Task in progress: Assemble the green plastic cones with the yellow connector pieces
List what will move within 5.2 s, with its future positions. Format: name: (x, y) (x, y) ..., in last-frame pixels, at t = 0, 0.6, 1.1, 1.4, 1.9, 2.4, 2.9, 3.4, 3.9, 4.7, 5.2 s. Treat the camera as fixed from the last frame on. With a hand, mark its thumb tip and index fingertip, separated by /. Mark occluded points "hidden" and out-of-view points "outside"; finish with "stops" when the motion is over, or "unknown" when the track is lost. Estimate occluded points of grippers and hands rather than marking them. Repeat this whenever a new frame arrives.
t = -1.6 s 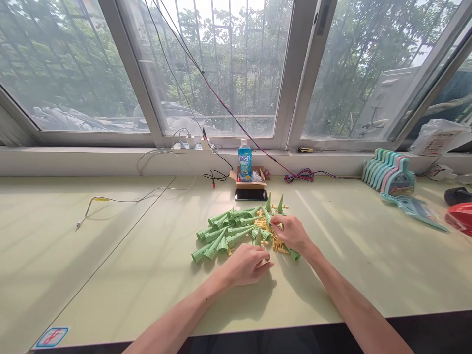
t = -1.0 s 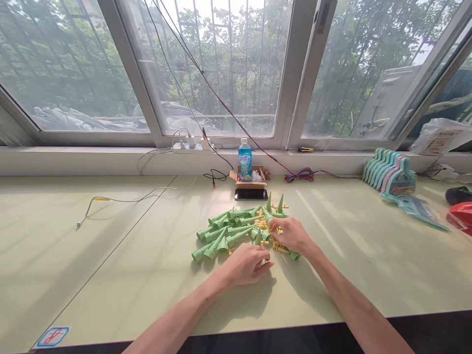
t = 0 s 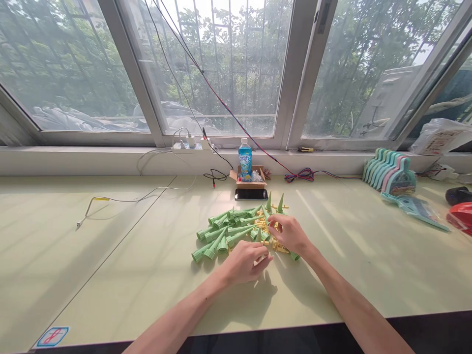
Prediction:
green plastic cone: (258, 238) (258, 238) (258, 238) (258, 238) (258, 238) (258, 238) (258, 238) (257, 239) (249, 225) (243, 219) (243, 218)
small yellow connector piece: (268, 225) (266, 218) (262, 220) (260, 223) (259, 226) (260, 223) (263, 218) (264, 218) (263, 218) (260, 221) (260, 222)
left hand: (269, 257)/(261, 266) (258, 235)/(256, 244) (252, 231)/(257, 234) (254, 233)/(258, 234) (254, 232)/(258, 237) (253, 229)/(256, 234) (262, 240)/(260, 241) (262, 244)/(259, 250) (256, 228)/(255, 233) (252, 222)/(249, 231) (252, 222)/(245, 234)
right hand: (271, 227)/(268, 226) (269, 220)/(266, 220) (266, 222)/(261, 221) (264, 224)/(261, 225) (261, 226)/(259, 231) (263, 225)/(260, 228) (266, 221)/(264, 222) (266, 221)/(264, 222) (266, 221)/(264, 223) (264, 226)/(259, 227) (264, 227)/(259, 228)

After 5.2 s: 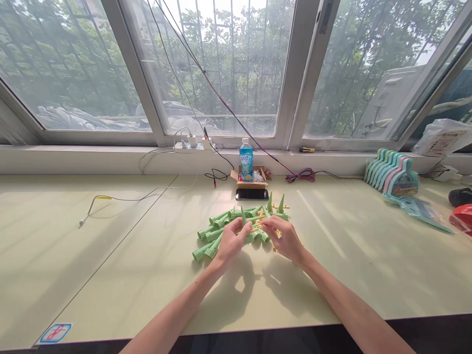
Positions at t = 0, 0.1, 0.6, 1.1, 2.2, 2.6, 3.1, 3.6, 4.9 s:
small yellow connector piece: (261, 222) (260, 222) (257, 226) (256, 228) (257, 232) stops
left hand: (252, 222)/(246, 233) (253, 222)/(247, 233) (256, 225)/(255, 232) (256, 225)/(257, 232) (259, 227)/(257, 234) stops
right hand: (265, 226)/(260, 228) (265, 226)/(260, 229) (262, 230)/(257, 232) (260, 232)/(256, 234) (260, 232)/(262, 241) (260, 231)/(262, 242) (260, 235)/(260, 241) (260, 232)/(266, 246) (259, 238)/(259, 240)

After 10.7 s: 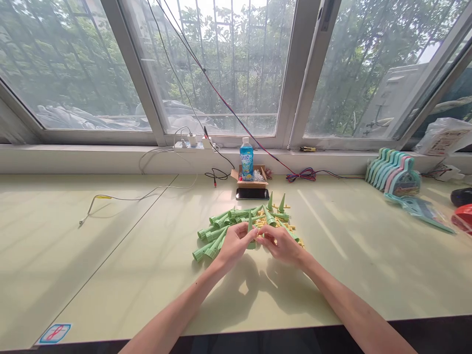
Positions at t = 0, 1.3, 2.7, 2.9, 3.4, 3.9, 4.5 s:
right hand: (259, 239)/(258, 241) (258, 237)/(262, 244) (260, 237)/(271, 245) (260, 236)/(272, 245) (259, 238)/(262, 243) (260, 237)/(265, 246) (261, 236)/(272, 247)

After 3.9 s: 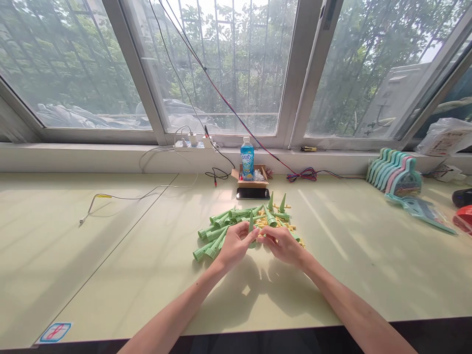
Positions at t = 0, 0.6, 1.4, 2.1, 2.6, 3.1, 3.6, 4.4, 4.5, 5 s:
green plastic cone: (251, 225) (252, 225) (254, 225) (259, 238) (264, 234) (292, 219) (298, 206) (293, 211) stops
left hand: (262, 229)/(258, 237) (262, 230)/(258, 239) (263, 231)/(259, 239) (264, 242)/(263, 247) (266, 242)/(266, 234) (258, 230)/(259, 233) (260, 233)/(261, 238) (261, 235)/(262, 241) stops
right hand: (261, 237)/(265, 245) (262, 236)/(273, 247) (264, 229)/(266, 240) (265, 231)/(267, 238) (269, 227)/(272, 237) (289, 212)/(286, 213) (304, 198)/(302, 202) (294, 200)/(294, 204) stops

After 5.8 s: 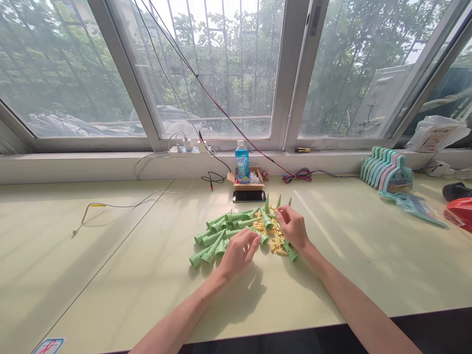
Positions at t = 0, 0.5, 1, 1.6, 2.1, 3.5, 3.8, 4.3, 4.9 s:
green plastic cone: (266, 219) (266, 219) (267, 219) (266, 219) (266, 222) (261, 233) (257, 237) (252, 228) (249, 223)
left hand: (259, 238)/(260, 244) (259, 238)/(259, 245) (260, 238)/(259, 245) (260, 239)/(260, 246) (260, 239)/(260, 246) (253, 230)/(255, 235) (249, 227)/(255, 234) (252, 228)/(253, 227) (253, 228)/(250, 224)
right hand: (278, 212)/(277, 214) (268, 224)/(267, 219) (268, 225)/(267, 218) (269, 227)/(268, 223) (268, 227)/(266, 220) (266, 229)/(261, 228) (262, 235)/(257, 234) (254, 244)/(251, 237) (256, 239)/(254, 240)

